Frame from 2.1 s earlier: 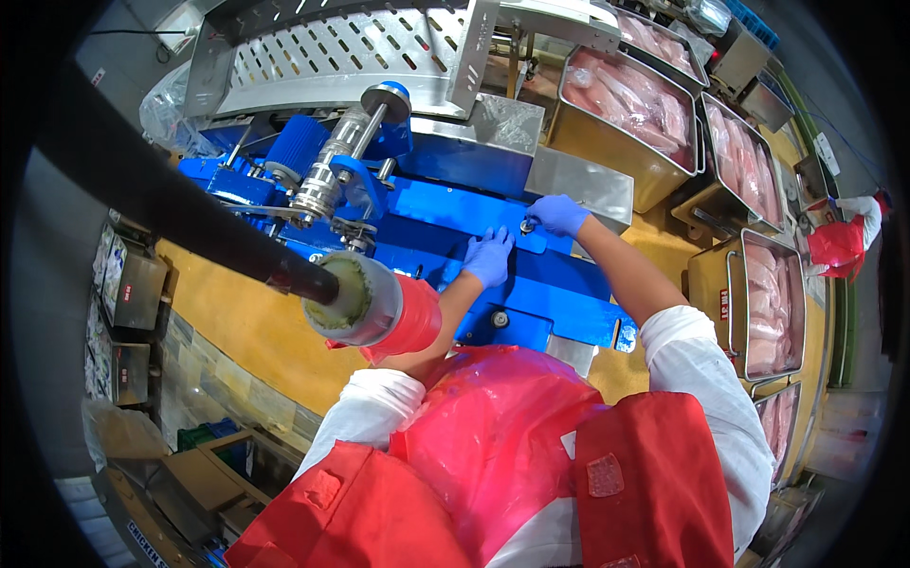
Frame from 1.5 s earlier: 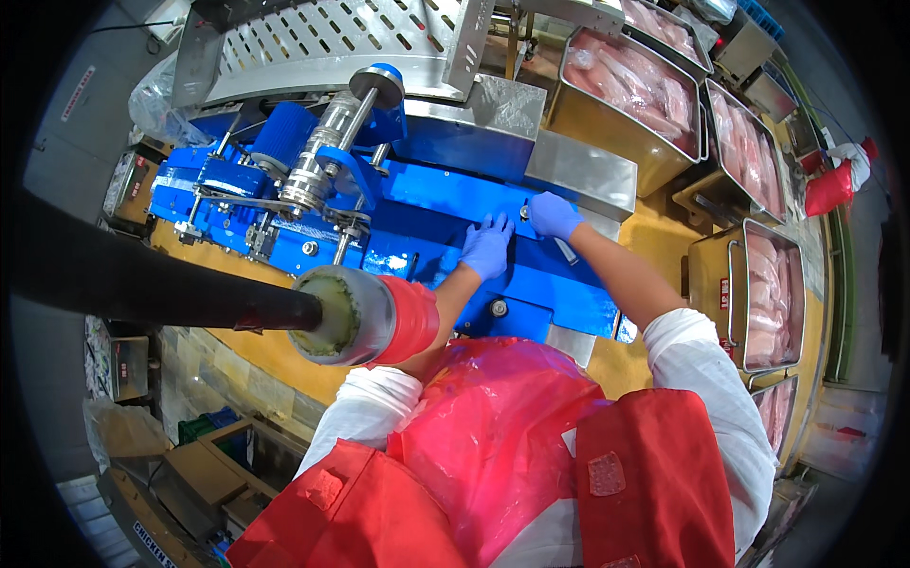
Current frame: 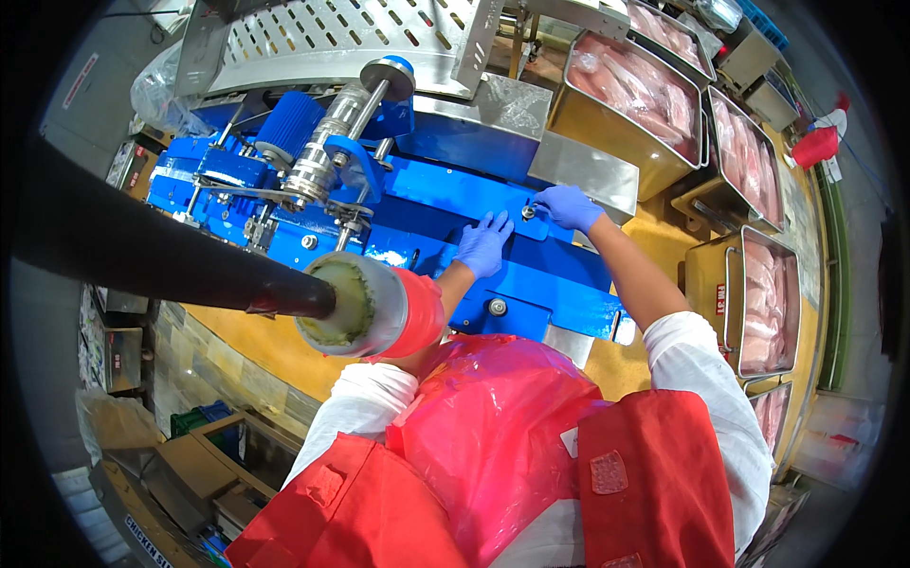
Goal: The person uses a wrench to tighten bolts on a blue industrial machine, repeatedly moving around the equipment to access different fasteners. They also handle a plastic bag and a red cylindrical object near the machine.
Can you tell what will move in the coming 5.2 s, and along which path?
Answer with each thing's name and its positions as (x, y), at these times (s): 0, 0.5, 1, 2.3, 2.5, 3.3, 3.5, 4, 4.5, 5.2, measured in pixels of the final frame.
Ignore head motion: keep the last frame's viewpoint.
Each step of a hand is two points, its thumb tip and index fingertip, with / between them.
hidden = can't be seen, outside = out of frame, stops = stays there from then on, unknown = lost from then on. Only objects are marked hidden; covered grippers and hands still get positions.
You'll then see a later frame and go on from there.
small metal wrench: (539, 206) (538, 199) (523, 256) (564, 183) (531, 206) (547, 236) (534, 206) (535, 203) (544, 244) (570, 187)
right hand: (539, 207)/(539, 208) (538, 202)/(536, 203) (526, 229)/(531, 228) (537, 206)/(534, 207) (535, 212)/(538, 213) (534, 198)/(535, 202) (540, 208)/(540, 208) (541, 205)/(539, 205) (543, 205)/(546, 211) (534, 201)/(537, 200)

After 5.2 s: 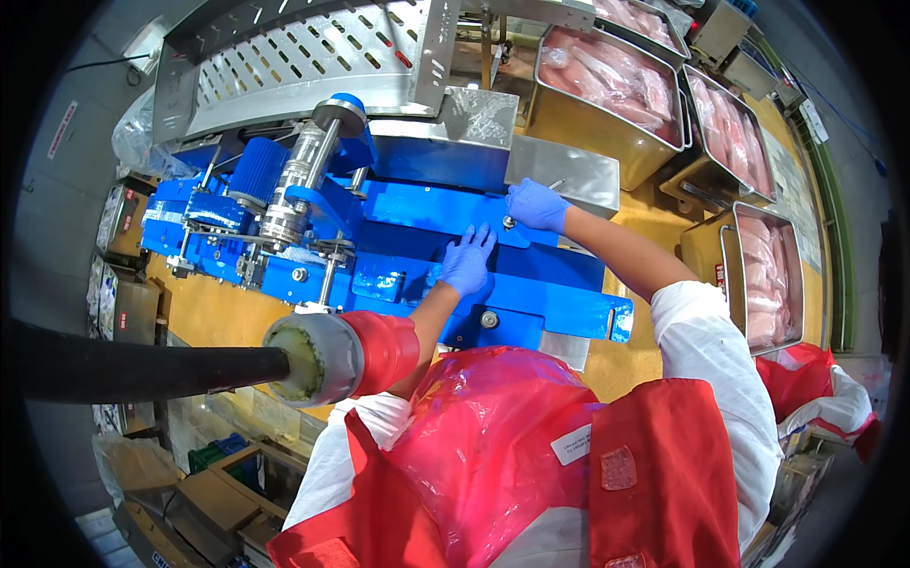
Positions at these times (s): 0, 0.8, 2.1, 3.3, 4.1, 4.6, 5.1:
small metal wrench: (550, 189) (499, 251) (513, 234) (513, 238) (516, 216) (545, 245) (513, 214)
right hand: (516, 208)/(519, 206) (504, 211)/(505, 221) (521, 213)/(528, 213) (512, 203)/(514, 215) (524, 220)/(519, 218) (516, 219)/(518, 219) (515, 210)/(515, 211)

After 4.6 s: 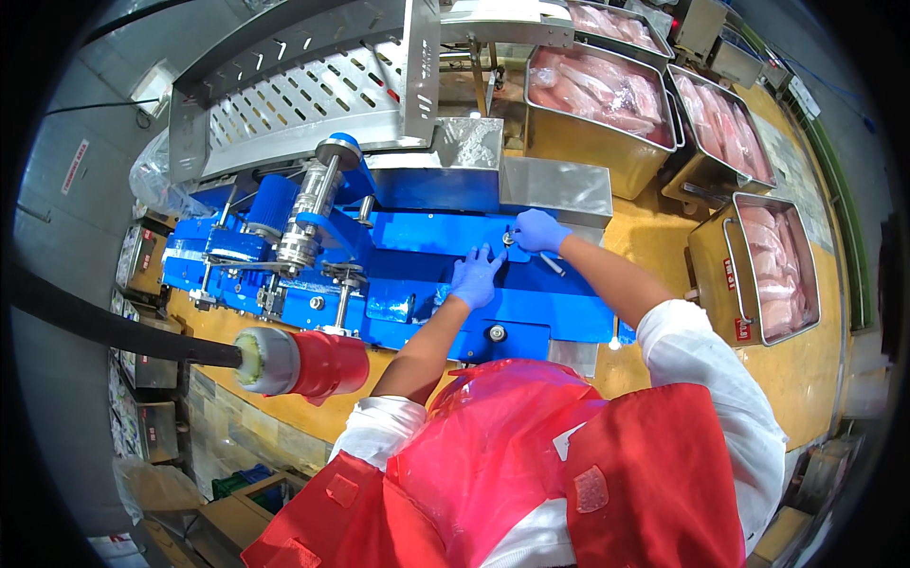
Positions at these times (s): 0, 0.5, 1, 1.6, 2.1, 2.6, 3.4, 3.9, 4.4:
small metal wrench: (546, 258) (511, 232) (512, 228) (511, 271) (513, 231) (515, 269) (511, 231) (509, 273) (541, 266)
left hand: (483, 282)/(501, 252) (484, 283)/(502, 252) (487, 282)/(501, 252) (484, 284)/(500, 253) (485, 281)/(501, 252) (485, 284)/(501, 252) (485, 284)/(500, 252) (485, 284)/(501, 252) (504, 269)/(514, 243)

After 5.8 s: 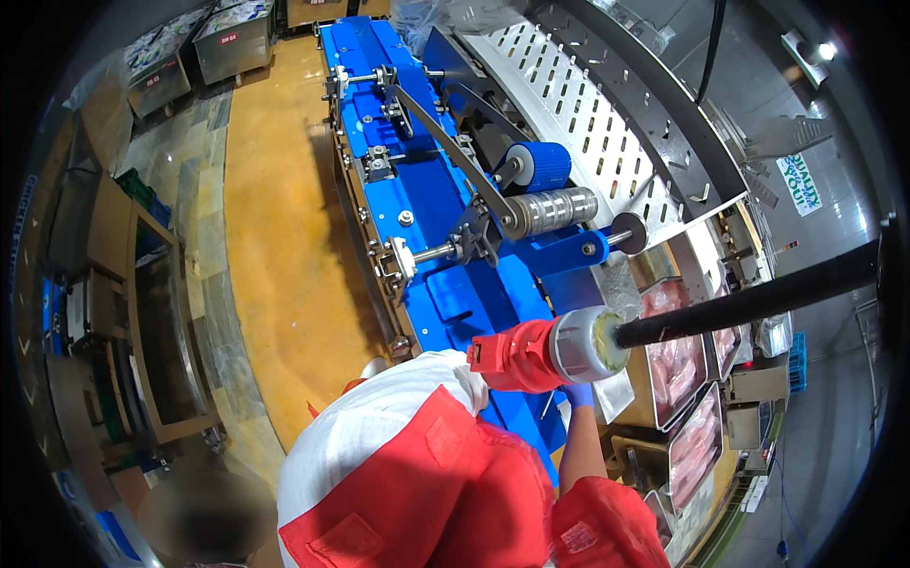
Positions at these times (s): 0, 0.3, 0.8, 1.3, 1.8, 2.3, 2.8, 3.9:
small metal wrench: (549, 402) (556, 400) (558, 380) (560, 359) (583, 371) (584, 360) (527, 380) hidden
left hand: (535, 360)/(554, 347) (531, 360)/(550, 345) (521, 354)/(541, 339) (516, 347)/(540, 334) (516, 346)/(539, 333) (516, 347)/(539, 334) (516, 348)/(539, 335) (516, 336)/(530, 322)
right hand: (557, 366)/(559, 374) (557, 361)/(561, 370) (554, 341)/(549, 342) (564, 357)/(564, 355) (559, 359)/(554, 361) (561, 361)/(556, 362) (546, 357)/(545, 364) (549, 328)/(534, 329)

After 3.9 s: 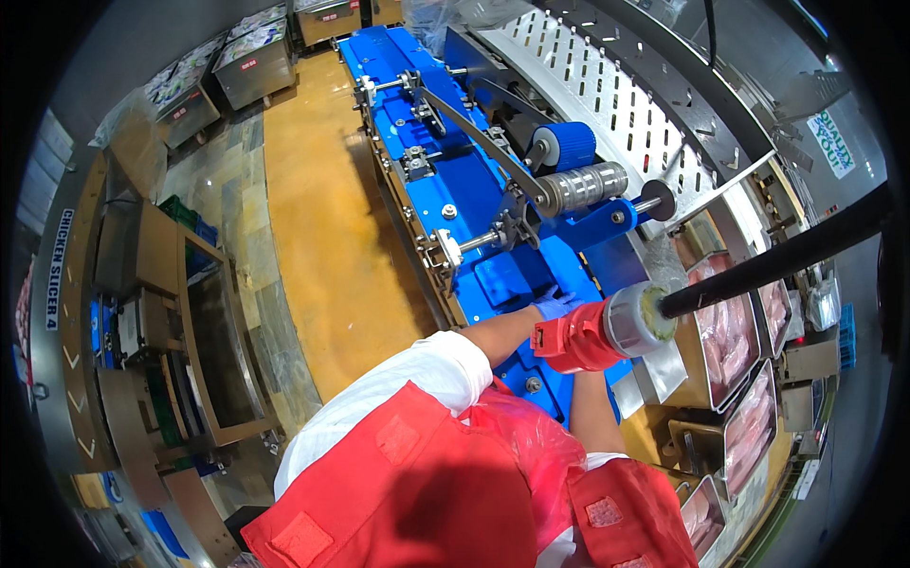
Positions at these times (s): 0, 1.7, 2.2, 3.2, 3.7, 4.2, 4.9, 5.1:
small metal wrench: hidden (603, 340) (597, 380) (593, 403) (591, 414) (578, 390) (577, 360) (572, 359)
left hand: (568, 319)/(581, 304) (546, 324)/(570, 308) (546, 325)/(571, 308) (542, 365)/(567, 349) (517, 323)/(540, 317) (520, 309)/(543, 299) (429, 198)/(433, 191) (452, 216)/(449, 191)
right hand: (599, 308)/(585, 311) (602, 347)/(602, 345) (597, 334)/(593, 342) (607, 341)/(599, 351) (564, 421)/(590, 411) (551, 407)/(586, 378) (550, 385)/(587, 352) (546, 383)/(582, 352)

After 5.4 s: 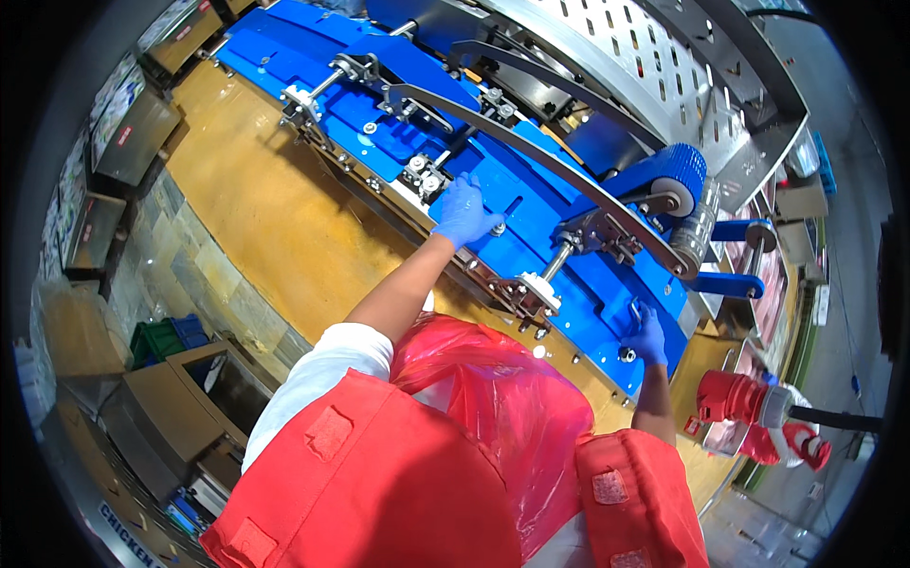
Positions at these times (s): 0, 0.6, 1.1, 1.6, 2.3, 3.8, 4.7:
small metal wrench: (636, 312) (629, 300) (628, 300) (631, 299) (632, 301) (632, 346) (625, 338)
left hand: (498, 216)/(470, 173) (494, 204)/(468, 170) (498, 226)/(495, 221) (495, 224)/(497, 217) (507, 226)/(488, 221) (496, 227)/(493, 216) (489, 224)/(486, 211)
right hand: (623, 342)/(642, 302) (615, 337)/(639, 296) (615, 336)/(636, 296) (616, 333)/(635, 296) (617, 334)/(635, 296) (624, 347)/(624, 360) (620, 351)/(623, 348)

